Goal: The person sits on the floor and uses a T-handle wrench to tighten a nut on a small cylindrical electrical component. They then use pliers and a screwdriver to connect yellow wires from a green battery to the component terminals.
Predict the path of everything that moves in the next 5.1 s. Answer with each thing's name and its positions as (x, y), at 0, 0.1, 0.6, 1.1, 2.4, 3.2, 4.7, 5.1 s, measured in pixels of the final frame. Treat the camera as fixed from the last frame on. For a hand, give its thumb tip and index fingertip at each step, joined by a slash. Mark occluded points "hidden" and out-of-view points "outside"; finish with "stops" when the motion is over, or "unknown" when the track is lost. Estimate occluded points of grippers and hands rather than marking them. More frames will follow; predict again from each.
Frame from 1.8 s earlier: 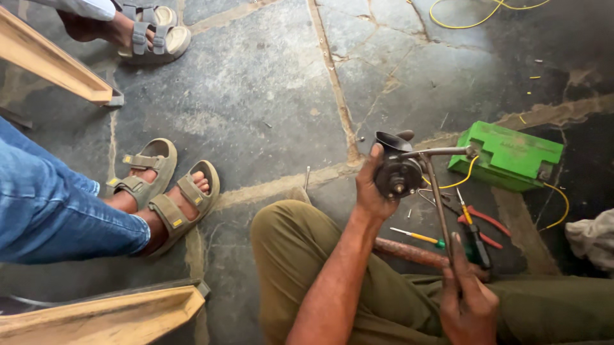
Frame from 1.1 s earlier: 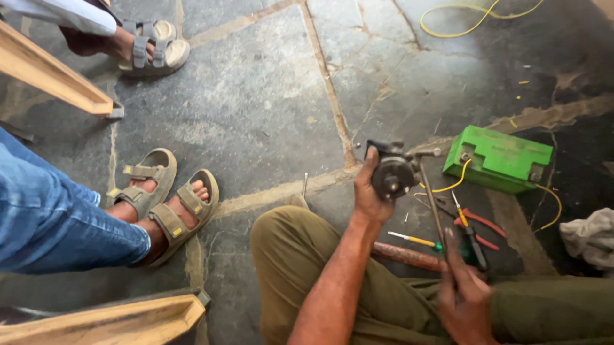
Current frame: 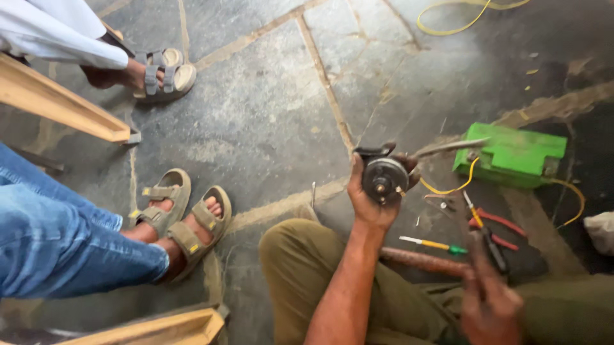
black round electric horn: (384, 176) (382, 175) (384, 173) (375, 170) (411, 171) (376, 160) (396, 177) (391, 179)
metal T-handle wrench: (463, 211) (496, 205) (551, 224) (484, 210) hidden (454, 183) (471, 221) (465, 217)
left hand: (350, 155)/(388, 144) (350, 156)/(390, 145) (350, 156)/(388, 145) (345, 156)/(379, 147) outside (325, 143)/(337, 145) (373, 159)/(387, 161) (367, 158)/(385, 159)
right hand: (467, 271)/(476, 241) (489, 276)/(505, 245) (494, 288)/(513, 261) (482, 269)/(491, 246) (428, 162)/(418, 149) (448, 209)/(447, 192) (485, 278)/(496, 252) (475, 270)/(484, 244)

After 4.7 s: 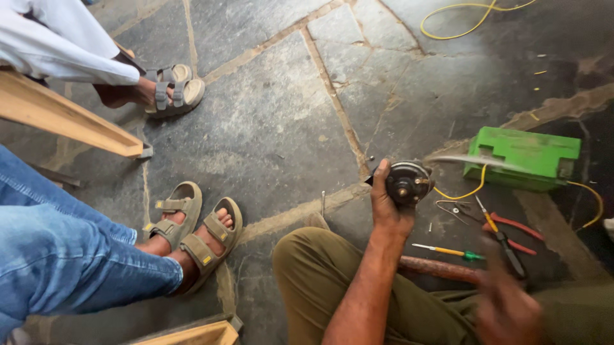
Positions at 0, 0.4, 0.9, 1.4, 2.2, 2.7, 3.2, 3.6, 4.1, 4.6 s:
black round electric horn: (405, 182) (400, 184) (400, 184) (391, 188) (390, 179) (383, 181) (377, 184) (382, 178) (380, 185) (374, 184)
metal T-handle wrench: (485, 225) (478, 222) (461, 224) (478, 226) (524, 241) (446, 222) (458, 223) (448, 222) (444, 229) (463, 225)
left hand: (381, 164)/(396, 166) (375, 163)/(393, 164) (376, 163)/(390, 165) (369, 164)/(388, 164) (360, 165)/(379, 164) (359, 167)/(376, 162) (355, 165)/(374, 161) stops
right hand: (502, 284)/(513, 257) (491, 277)/(498, 250) (477, 277)/(483, 247) (490, 281)/(498, 255) (486, 291)/(499, 264) (463, 278)/(468, 251) (473, 278)/(479, 250) (466, 279)/(470, 251) (470, 286)/(476, 254) (478, 284)/(484, 259)

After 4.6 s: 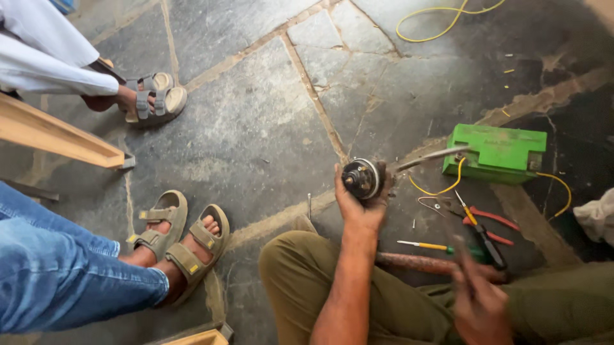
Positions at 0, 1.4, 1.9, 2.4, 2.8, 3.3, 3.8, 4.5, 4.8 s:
black round electric horn: (362, 178) (383, 177) (396, 171) (408, 170) (411, 169) (393, 176) (392, 174) (387, 180) (390, 182)
metal T-handle wrench: (447, 215) (443, 211) (458, 210) (453, 205) (452, 200) (431, 212) (533, 219) (450, 219) (431, 224)
left hand: (339, 161)/(364, 157) (365, 153)/(372, 157) (381, 158)/(378, 155) (361, 159)/(396, 151) (365, 156)/(404, 149) (354, 160)/(394, 154) (352, 161)/(382, 154) (344, 165)/(376, 156) (345, 168)/(379, 157)
right hand: (463, 271)/(468, 247) (464, 267)/(470, 240) (464, 262)/(474, 235) (459, 254)/(464, 236) (461, 252)/(459, 239) (445, 264)/(445, 265) (499, 284)/(481, 286) (455, 275)/(455, 266) (453, 279)/(449, 267)

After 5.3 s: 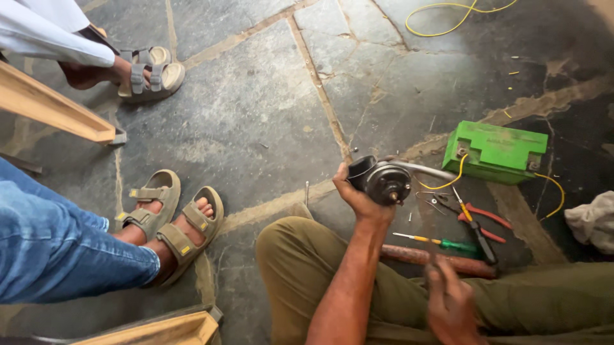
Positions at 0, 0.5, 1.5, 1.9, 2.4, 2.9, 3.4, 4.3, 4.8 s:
black round electric horn: (383, 181) (380, 180) (394, 177) (400, 178) (393, 175) (394, 172) (393, 175) (397, 176) (389, 176)
metal T-handle wrench: (425, 220) (498, 228) (437, 221) (438, 216) (521, 223) (532, 236) (538, 223) (543, 257) (426, 225)
left hand: (340, 164)/(377, 154) (336, 163)/(374, 154) (354, 169)/(376, 159) (367, 172)/(386, 162) (365, 175)/(379, 161) (362, 172)/(375, 161) (359, 174)/(371, 163) stops
right hand: (441, 276)/(443, 265) (465, 284)/(458, 278) (440, 270)/(443, 262) (439, 266)/(441, 261) (471, 274)/(466, 261) (472, 273)/(469, 263) (467, 271)/(464, 263) (458, 276)/(454, 268) (437, 271)/(432, 265)

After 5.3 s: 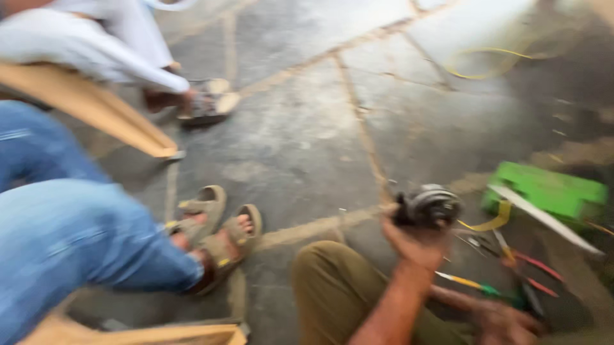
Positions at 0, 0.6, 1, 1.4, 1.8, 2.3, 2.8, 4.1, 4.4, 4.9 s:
black round electric horn: (427, 208) (479, 245) (491, 265) (457, 218) (428, 209) (452, 209) (454, 211) (447, 215) (454, 213) (447, 215)
metal T-handle wrench: (523, 259) (539, 246) (551, 236) (548, 264) (555, 274) outside (576, 283) (484, 258) (559, 284) (491, 262)
left hand: (393, 203)/(413, 190) (437, 214)/(444, 198) (493, 305)/(497, 242) (464, 235)/(444, 207) (447, 223)/(428, 200) (456, 225)/(434, 200) (457, 226)/(434, 201) (463, 230)/(435, 202) stops
right hand: (453, 286)/(455, 277) (464, 257)/(472, 245) (508, 288)/(525, 265) (522, 315)/(524, 307) (500, 321)/(491, 316) (522, 334)/(520, 333) (508, 320)/(501, 327) (495, 316)/(487, 308) (512, 331)/(504, 320) (497, 316)/(489, 315)

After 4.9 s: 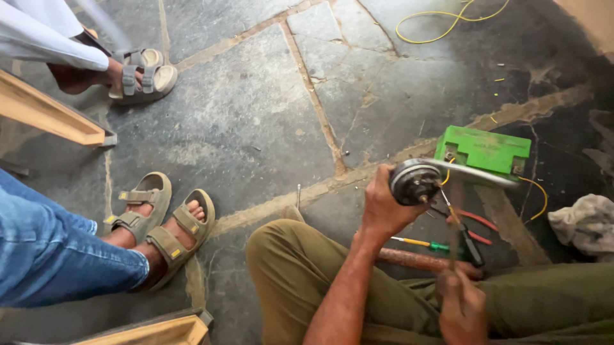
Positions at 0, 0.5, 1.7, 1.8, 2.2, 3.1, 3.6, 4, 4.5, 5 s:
metal T-handle wrench: (454, 225) (541, 229) (480, 230) (448, 224) (448, 217) (460, 225) (532, 240) (547, 236) (553, 320) (447, 221)
left hand: (433, 193)/(401, 170) (434, 186)/(397, 168) (447, 190)/(405, 162) (446, 190)/(405, 164) (447, 192)/(403, 166) (434, 190)/(402, 166) (432, 189)/(404, 165) (436, 189)/(401, 163) (443, 191)/(400, 163) (444, 192)/(402, 164)
right hand: (457, 275)/(451, 274) (471, 277)/(456, 274) (451, 277)/(446, 273) (451, 276)/(445, 272) (454, 275)/(446, 275) (461, 277)/(460, 271) (472, 287)/(471, 278) (490, 288)/(485, 276) (493, 291)/(483, 280) (462, 282)/(453, 278)

